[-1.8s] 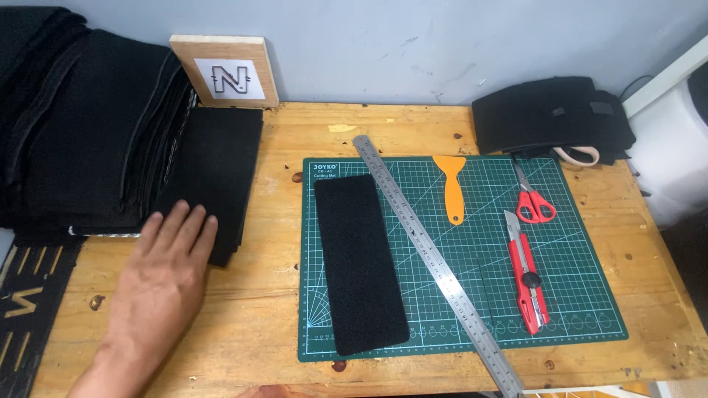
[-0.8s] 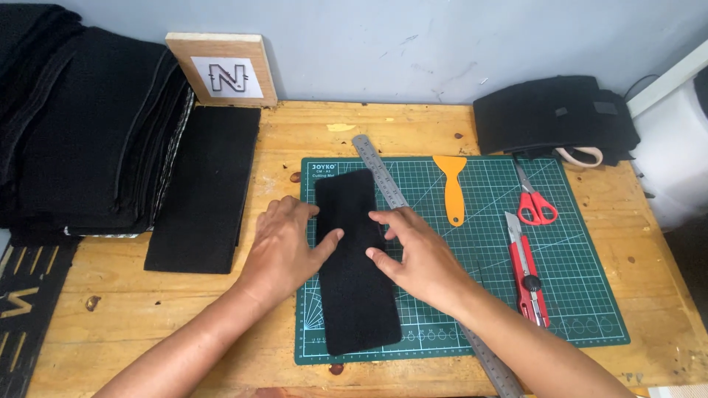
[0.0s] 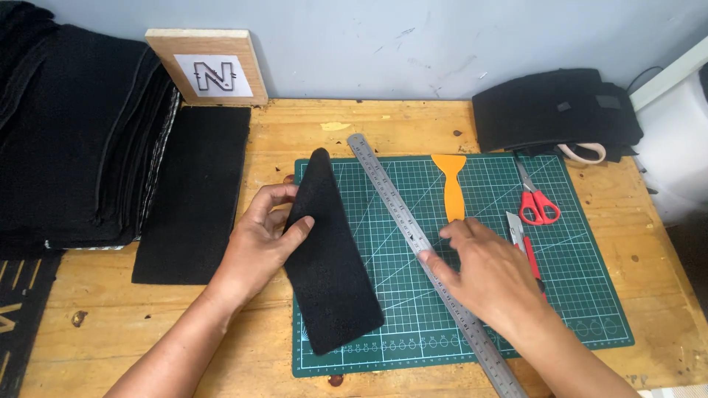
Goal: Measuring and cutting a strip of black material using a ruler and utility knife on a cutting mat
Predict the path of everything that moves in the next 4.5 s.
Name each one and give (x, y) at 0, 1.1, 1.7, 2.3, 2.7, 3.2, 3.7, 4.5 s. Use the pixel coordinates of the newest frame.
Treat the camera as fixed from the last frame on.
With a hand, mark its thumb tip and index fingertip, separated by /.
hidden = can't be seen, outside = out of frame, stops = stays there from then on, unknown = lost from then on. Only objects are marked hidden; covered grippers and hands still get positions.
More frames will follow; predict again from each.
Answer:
black felt strip with rounded corners: (330, 256) (295, 266) (296, 270) (275, 249) (265, 242) (247, 228) (253, 235) (301, 279)
orange plastic scraper: (452, 186) (469, 196) (429, 179) (421, 256) (371, 184) (342, 256) (329, 200) (422, 181)
left hand: (312, 223)/(302, 196) (280, 216)/(271, 172) (282, 219)/(274, 175) (244, 200)/(232, 160) (225, 196)/(211, 153) (201, 187)/(185, 144) (215, 190)/(200, 147) (306, 229)/(304, 202)
right hand: (425, 251)/(445, 234) (503, 198)/(498, 203) (439, 182)/(431, 180) (434, 241)/(426, 241) (376, 177)/(374, 184) (359, 284)/(341, 276) (340, 231)/(329, 224) (429, 192)/(422, 183)

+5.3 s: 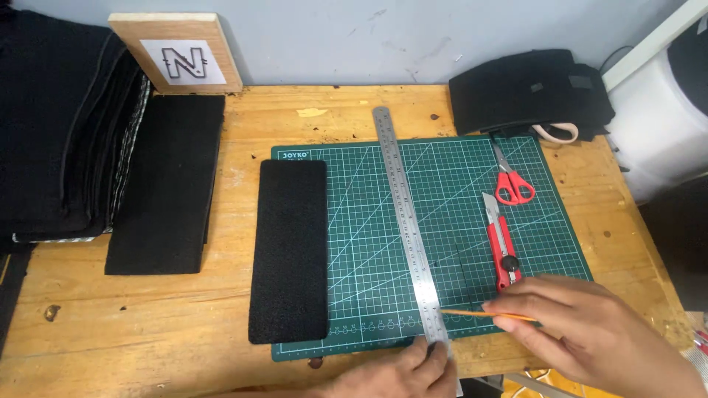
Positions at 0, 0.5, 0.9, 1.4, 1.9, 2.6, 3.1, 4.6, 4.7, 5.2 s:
orange plastic scraper: (487, 314) (445, 202) (389, 228) (355, 138) (344, 122) (319, 95) (335, 93) (459, 129) (451, 127) (416, 98)
steel ruler: (410, 237) (408, 236) (432, 239) stops
left hand: (442, 389)/(455, 375) (436, 388)/(457, 374) (463, 375)/(469, 362) (359, 344)/(338, 299) (357, 349)/(342, 306) (349, 337)/(341, 305) (331, 316)/(338, 302) stops
right hand: (500, 324)/(488, 311) (459, 194)/(447, 190) (408, 255)/(391, 240) (370, 154)/(355, 145) (339, 127)/(335, 122) (342, 103)/(320, 91) (340, 100)/(326, 88) (466, 127)/(460, 120) (457, 125)/(451, 117) (421, 95)/(416, 88)

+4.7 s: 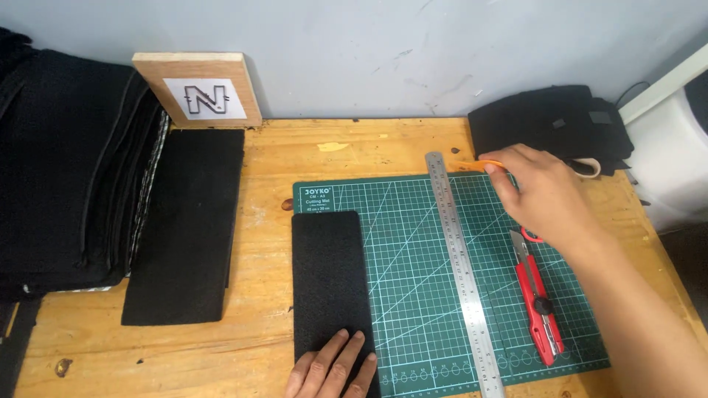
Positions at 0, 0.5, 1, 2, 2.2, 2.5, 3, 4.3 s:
black felt strip with rounded corners: (332, 302) (332, 302) (332, 302) (332, 302) (345, 308) (350, 305) (353, 299) (349, 296)
orange plastic scraper: (480, 166) (441, 134) (399, 142) (491, 237) stops
left hand: (364, 364)/(374, 356) (366, 365)/(375, 352) (376, 387)/(377, 358) (338, 324)/(324, 268) (335, 287)/(319, 240) (337, 280)/(324, 234) (309, 251)/(313, 221) (315, 241)/(298, 188)
right hand: (492, 168)/(484, 158) (451, 135)/(445, 127) (423, 163)/(402, 151) (454, 335)/(451, 318) (399, 368)/(389, 322) (384, 371)/(371, 329) (380, 331)/(372, 291) (369, 344)/(360, 294)

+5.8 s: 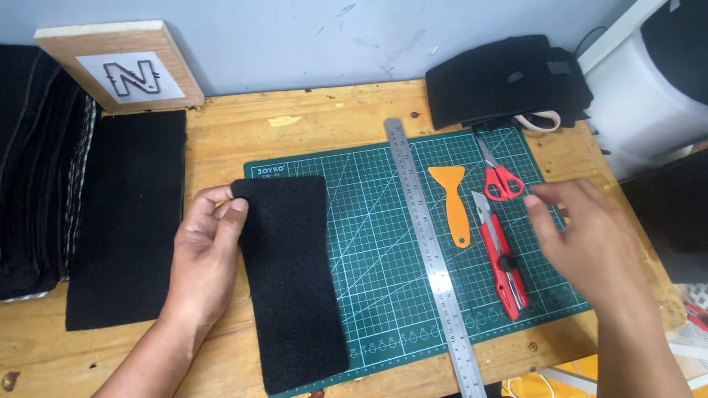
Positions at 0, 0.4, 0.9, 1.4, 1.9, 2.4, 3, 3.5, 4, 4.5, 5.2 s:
black felt strip with rounded corners: (291, 281) (295, 292) (282, 289) (299, 280) (297, 305) (277, 303) (272, 308) (275, 312) stops
red-handled scissors: (497, 171) (503, 168) (504, 168) (427, 196) (389, 222) (353, 223) (346, 255) (338, 257) stops
left hand: (240, 205)/(241, 195) (271, 218)/(266, 207) (265, 199)/(262, 198) (255, 193)/(255, 190) (311, 228)/(316, 222) (275, 220)/(281, 213) (286, 225)/(279, 225) (290, 229)/(284, 229) stops
right hand: (533, 199)/(534, 188) (492, 180)/(508, 171) (508, 184)/(516, 179) (384, 222)/(369, 201) (337, 240)/(348, 249) (380, 250)/(349, 215) (363, 293)/(339, 251) (358, 299)/(332, 253) stops

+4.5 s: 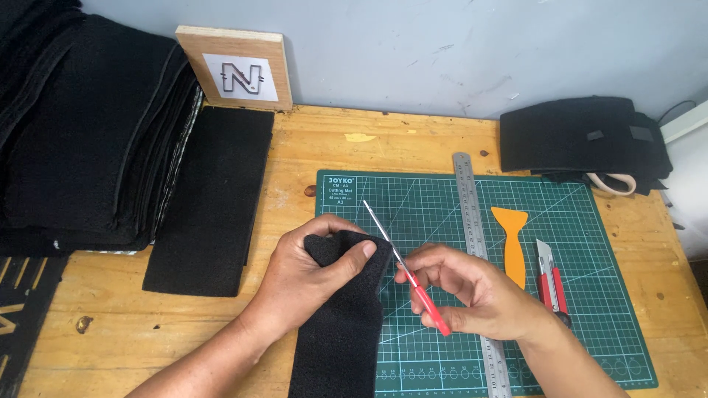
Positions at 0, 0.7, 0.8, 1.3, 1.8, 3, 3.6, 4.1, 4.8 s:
black felt strip with rounded corners: (340, 320) (339, 320) (339, 321) (338, 322) (345, 261) (370, 289) (349, 284) (350, 282) (351, 279)
red-handled scissors: (410, 275) (412, 278) (414, 276) (410, 275) (417, 264) (434, 276) (468, 240) (478, 238) (450, 228)
left hand: (370, 245)/(364, 245) (371, 247)/(364, 247) (372, 248)/(365, 247) (373, 249)/(366, 249) (297, 185)/(296, 178) (398, 286)/(390, 252) (350, 222)/(345, 220) (349, 222)/(339, 219) (341, 221)/(342, 214)
right hand: (427, 324)/(405, 271) (428, 324)/(405, 273) (428, 323)/(405, 271) (429, 321)/(405, 271) (432, 308)/(414, 261) (434, 319)/(418, 271) (457, 275)/(447, 232) (466, 276)/(451, 230) (441, 263)/(443, 220)

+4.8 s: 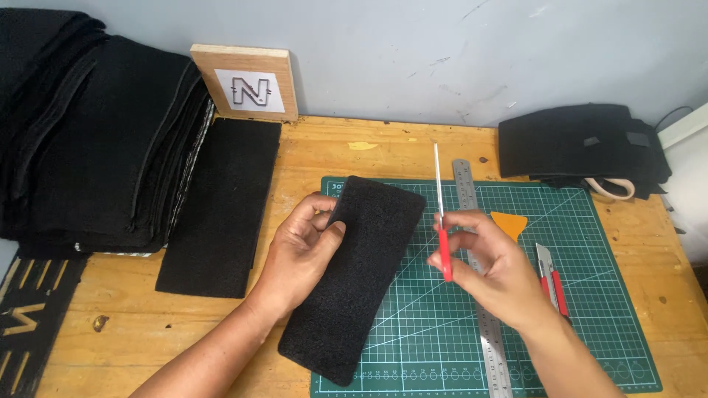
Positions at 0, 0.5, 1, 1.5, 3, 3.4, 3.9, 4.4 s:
black felt strip with rounded corners: (353, 279) (352, 279) (352, 273) (346, 256) (103, 56) (104, 137) stops
red-handled scissors: (442, 227) (487, 221) (562, 244) (558, 244) (549, 252) stops
left hand: (343, 224)/(344, 216) (341, 218)/(346, 208) (339, 217)/(340, 204) (326, 202)/(327, 190) (73, 30)/(69, 19) (137, 75)/(112, 43) (177, 118)/(152, 86) (234, 214)/(239, 190)
right hand: (439, 263)/(440, 222) (485, 252)/(490, 215) (562, 273)/(569, 244) (559, 253)/(563, 241) (120, 204)/(116, 190) (120, 206)/(108, 180) (233, 206)/(229, 191) (236, 285)/(230, 268)

